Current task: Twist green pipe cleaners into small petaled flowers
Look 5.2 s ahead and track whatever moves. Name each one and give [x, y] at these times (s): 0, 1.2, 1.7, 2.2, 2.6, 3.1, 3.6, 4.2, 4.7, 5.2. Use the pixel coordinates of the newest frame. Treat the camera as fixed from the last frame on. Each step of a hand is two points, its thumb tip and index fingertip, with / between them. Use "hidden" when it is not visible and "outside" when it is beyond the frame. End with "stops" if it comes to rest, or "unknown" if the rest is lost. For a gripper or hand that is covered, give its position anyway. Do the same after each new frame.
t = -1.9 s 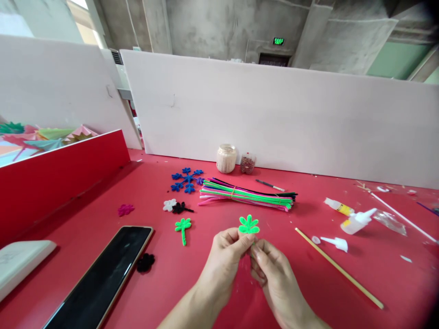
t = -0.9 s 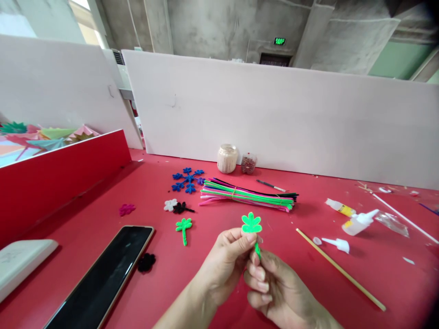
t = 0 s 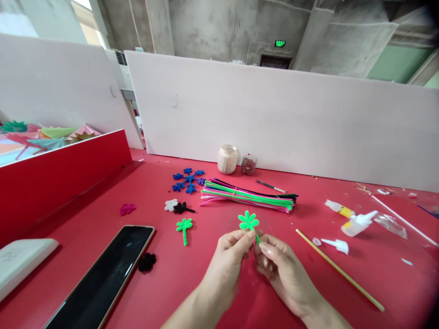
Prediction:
green pipe cleaner flower: [250, 226] [247, 227] [245, 225] [251, 229] [262, 236] [258, 241] [263, 241] [261, 240] [257, 233] [244, 239]
left hand: [256, 232]/[256, 252] [258, 238]/[260, 248] [256, 233]/[261, 249] [262, 242]/[265, 250] [274, 247]/[271, 266] [260, 258]/[257, 277] [262, 259]/[252, 280] [265, 260]/[258, 277] [253, 248]/[252, 245] [246, 245]/[249, 264]
right hand: [259, 244]/[259, 257] [258, 249]/[263, 260] [261, 241]/[258, 255] [259, 253]/[266, 269] [266, 239]/[266, 249] [258, 247]/[255, 249] [259, 245]/[259, 253] [259, 243]/[259, 253] [257, 247]/[253, 259] [253, 261]/[248, 270]

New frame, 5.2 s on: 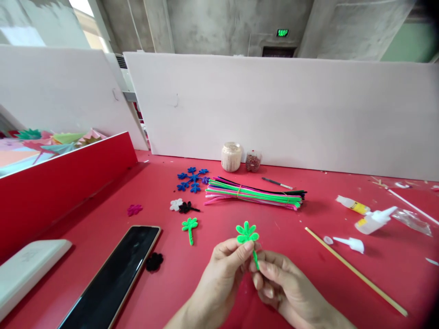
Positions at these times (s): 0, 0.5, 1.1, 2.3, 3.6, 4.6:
left hand: [251, 244]/[255, 265] [255, 246]/[261, 264] [255, 247]/[254, 262] [254, 243]/[257, 264] [253, 245]/[253, 260] [254, 245]/[256, 254]
right hand: [259, 262]/[255, 270] [263, 260]/[259, 267] [261, 260]/[265, 270] [259, 258]/[263, 272] [256, 261]/[260, 272] [255, 260]/[256, 277]

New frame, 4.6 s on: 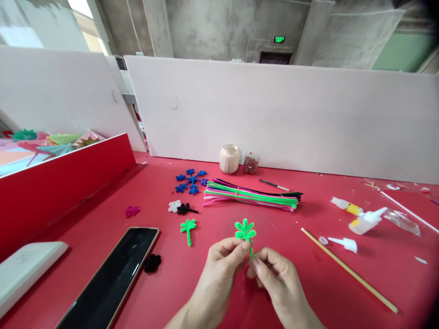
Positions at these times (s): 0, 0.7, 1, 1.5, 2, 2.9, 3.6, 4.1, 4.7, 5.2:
green pipe cleaner flower: [246, 235] [262, 250] [265, 245] [263, 240] [266, 243] [256, 247] [255, 256] [249, 249] [250, 253] [260, 249]
left hand: [251, 245]/[254, 254] [269, 259]/[266, 282] [267, 260]/[265, 280] [260, 254]/[257, 270] [267, 261]/[260, 276] [251, 245]/[253, 254] [257, 250]/[258, 261] [249, 243]/[248, 256] [253, 248]/[251, 258] [262, 259]/[262, 276]
right hand: [253, 260]/[253, 277] [263, 248]/[259, 252] [267, 245]/[262, 238] [278, 237]/[267, 245] [265, 242]/[265, 246] [254, 254]/[253, 262] [256, 266]/[254, 275] [251, 272]/[254, 286] [257, 254]/[249, 254] [263, 244]/[262, 252]

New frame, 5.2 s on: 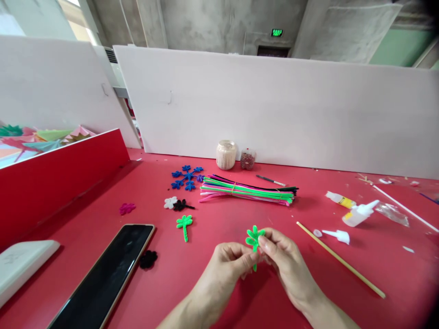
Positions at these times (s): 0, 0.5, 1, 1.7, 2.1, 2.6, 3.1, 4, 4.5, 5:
green pipe cleaner flower: [255, 243] [257, 243] [255, 237] [173, 228] [173, 231] [170, 229] [172, 229] [173, 232] stops
green pipe cleaner flower: [185, 225] [185, 225] [185, 225] [185, 225] [185, 225] [185, 225] [182, 224] [182, 227] [171, 227] [171, 227]
left hand: [258, 253]/[257, 269] [262, 260]/[252, 273] [258, 257]/[255, 271] [175, 238]/[177, 253] [177, 246]/[177, 248] [175, 248]/[180, 250] [176, 250]/[187, 240] [174, 253]/[181, 255] stops
right hand: [259, 238]/[257, 245] [254, 244]/[257, 254] [256, 238]/[252, 242] [251, 248]/[248, 243] [249, 250]/[245, 247] [247, 257]/[243, 255] [190, 231]/[191, 231] [195, 232]/[199, 239] [194, 215]/[186, 213] [174, 222]/[173, 217]

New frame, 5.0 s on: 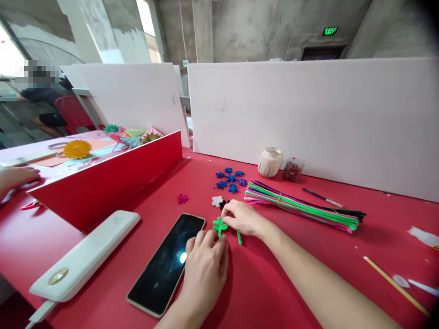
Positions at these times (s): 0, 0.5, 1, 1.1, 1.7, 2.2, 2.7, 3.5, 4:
green pipe cleaner flower: [219, 227] [230, 240] [237, 256] [238, 258] [241, 262] [238, 258] [236, 245] [242, 261] [242, 255]
left hand: [224, 246]/[228, 249] [234, 239]/[236, 242] [242, 254]/[244, 255] [242, 257]/[243, 256] [246, 264]/[247, 271] [247, 257]/[242, 270] [240, 245]/[241, 261] [242, 244]/[242, 262] [237, 240]/[239, 259]
right hand: [222, 218]/[220, 213] [238, 229]/[237, 233] [237, 238]/[233, 244] [237, 240]/[232, 243] [242, 252]/[237, 253] [239, 246]/[243, 255] [238, 226]/[231, 232] [244, 245]/[249, 254] [246, 229]/[241, 241]

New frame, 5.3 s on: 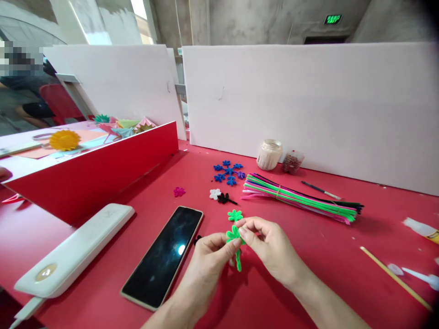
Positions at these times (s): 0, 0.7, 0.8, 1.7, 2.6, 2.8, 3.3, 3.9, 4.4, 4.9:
green pipe cleaner flower: [236, 241] [237, 243] [238, 243] [243, 244] [245, 251] [246, 254] [246, 258] [245, 263] [245, 264] [245, 254]
left hand: [242, 240]/[240, 254] [236, 235]/[236, 249] [237, 237]/[238, 250] [245, 244]/[242, 257] [247, 248]/[246, 261] [248, 250]/[247, 262] [249, 253]/[250, 263] [252, 264]/[249, 270] [252, 264]/[250, 274] [250, 252]/[249, 267]
right hand: [242, 229]/[240, 240] [243, 228]/[242, 243] [241, 233]/[239, 243] [244, 236]/[244, 245] [255, 252]/[251, 252] [252, 256]/[250, 256] [253, 260]/[253, 259] [253, 266]/[254, 267] [252, 266]/[254, 267] [260, 246]/[256, 256]

